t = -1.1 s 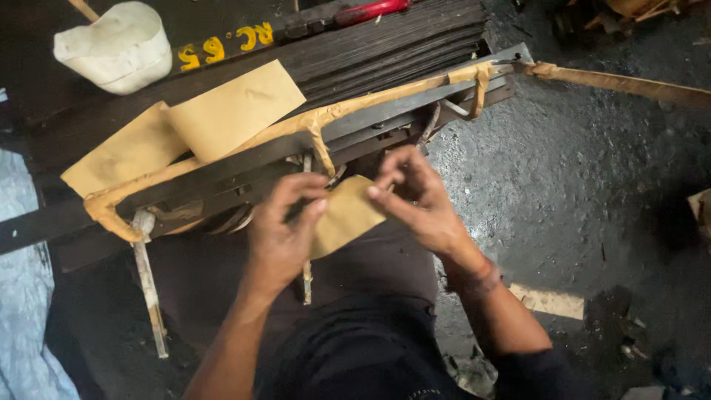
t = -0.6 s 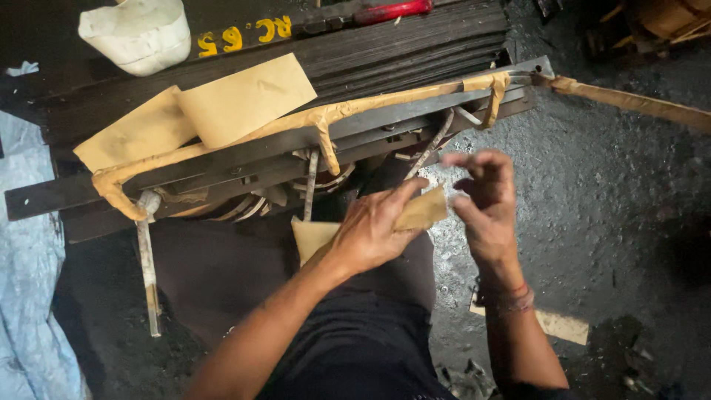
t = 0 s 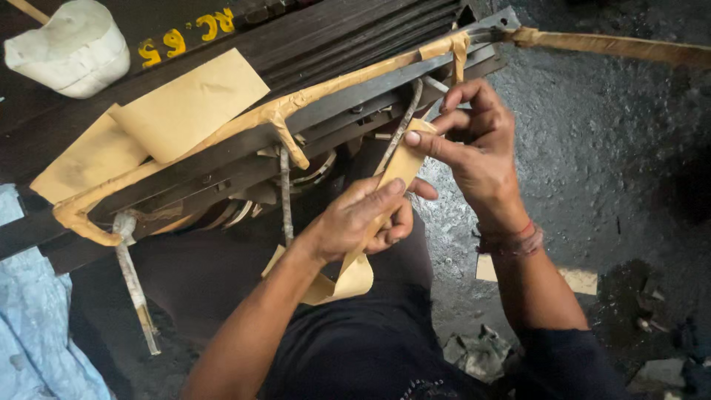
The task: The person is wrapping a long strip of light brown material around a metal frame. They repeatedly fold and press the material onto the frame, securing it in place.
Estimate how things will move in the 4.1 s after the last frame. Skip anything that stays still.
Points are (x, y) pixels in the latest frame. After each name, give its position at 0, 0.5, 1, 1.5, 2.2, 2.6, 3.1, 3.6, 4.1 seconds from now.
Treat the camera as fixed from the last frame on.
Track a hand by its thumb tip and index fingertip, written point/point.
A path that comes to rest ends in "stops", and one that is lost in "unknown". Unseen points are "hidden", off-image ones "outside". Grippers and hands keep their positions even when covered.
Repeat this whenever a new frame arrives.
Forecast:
long light brown paper strip: (372, 228) (370, 243) (362, 226) (423, 143) (449, 115) (453, 246) (400, 261) (408, 278) (371, 279)
left hand: (393, 177)/(431, 196) (394, 174)/(424, 199) (383, 93)/(433, 107) (408, 158)/(430, 166) (391, 198)/(402, 215) (352, 263)/(359, 280) (306, 241)/(303, 234) (229, 234)/(229, 224) (200, 245)/(205, 224)
right hand: (418, 131)/(447, 104) (463, 122)/(470, 98) (440, 183)/(464, 129) (525, 26)/outside (569, 47)/(593, 6) (444, 153)/(438, 74) (349, 237)/(352, 227) (348, 216)/(363, 229) (331, 223)/(338, 229)

